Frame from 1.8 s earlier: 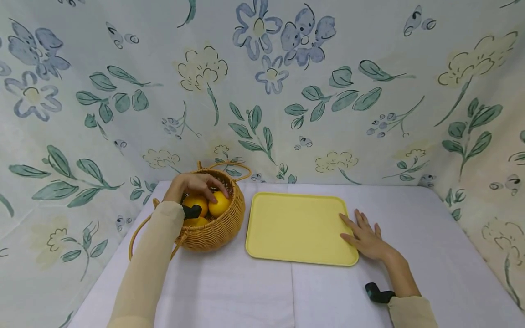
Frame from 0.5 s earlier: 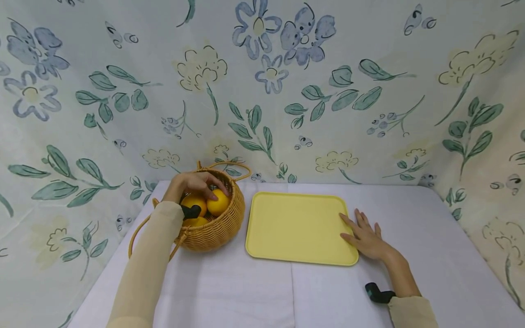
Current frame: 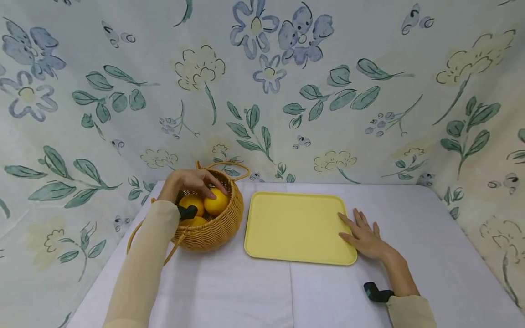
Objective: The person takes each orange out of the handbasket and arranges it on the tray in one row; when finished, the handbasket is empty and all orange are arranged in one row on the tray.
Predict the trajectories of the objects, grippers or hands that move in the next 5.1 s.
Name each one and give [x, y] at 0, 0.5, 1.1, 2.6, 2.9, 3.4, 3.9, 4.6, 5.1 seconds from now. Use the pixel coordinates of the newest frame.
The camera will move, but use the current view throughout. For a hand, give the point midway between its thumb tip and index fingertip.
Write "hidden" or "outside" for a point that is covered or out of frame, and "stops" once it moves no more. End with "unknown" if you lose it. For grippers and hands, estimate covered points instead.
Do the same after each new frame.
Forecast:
orange: [216, 201] [212, 196] [221, 167] [272, 197] [273, 198] [273, 197] [269, 197] stops
left hand: [225, 197] [220, 191] [223, 165] [282, 196] [283, 192] [283, 190] [275, 189] stops

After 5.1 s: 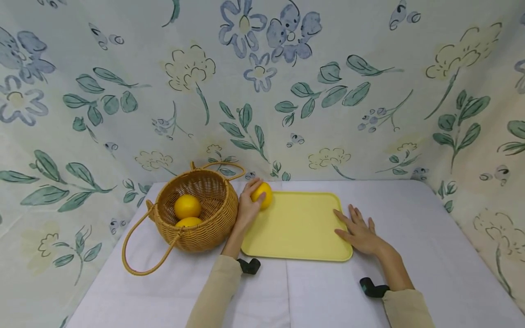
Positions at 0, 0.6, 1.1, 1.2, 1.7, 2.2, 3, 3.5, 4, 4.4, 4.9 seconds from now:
left hand: [267, 186] [266, 186] [267, 186] [267, 186] [270, 181] [276, 154] [215, 124] [202, 164] [202, 187] [202, 195] [200, 202]

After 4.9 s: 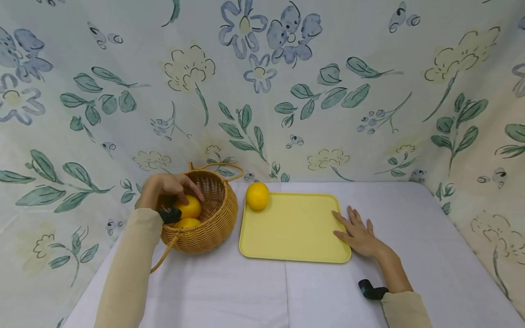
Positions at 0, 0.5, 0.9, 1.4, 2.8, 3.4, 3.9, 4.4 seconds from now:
orange: [189, 207] [192, 207] [193, 206] [195, 207] [203, 206] stops
left hand: [199, 203] [203, 202] [204, 201] [205, 200] [210, 198] stops

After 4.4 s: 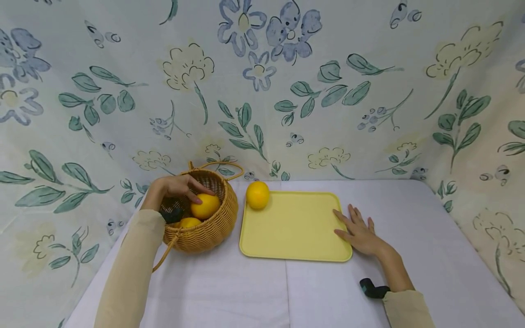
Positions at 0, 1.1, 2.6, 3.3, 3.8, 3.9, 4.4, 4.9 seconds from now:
orange: [205, 206] [204, 202] [236, 166] [281, 185] [287, 197] stops
left hand: [212, 199] [210, 195] [237, 160] [286, 180] [297, 192] [296, 192] [295, 192] [292, 193]

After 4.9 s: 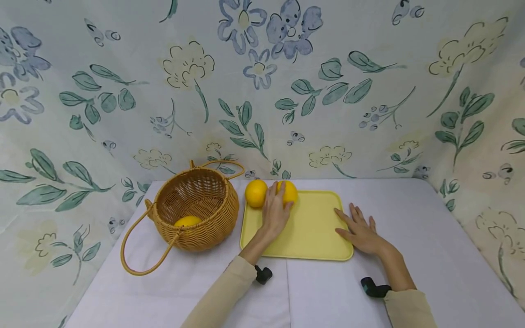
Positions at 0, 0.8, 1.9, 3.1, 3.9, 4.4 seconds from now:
left hand: [293, 192] [287, 191] [287, 190] [275, 171] [208, 146] [207, 174]

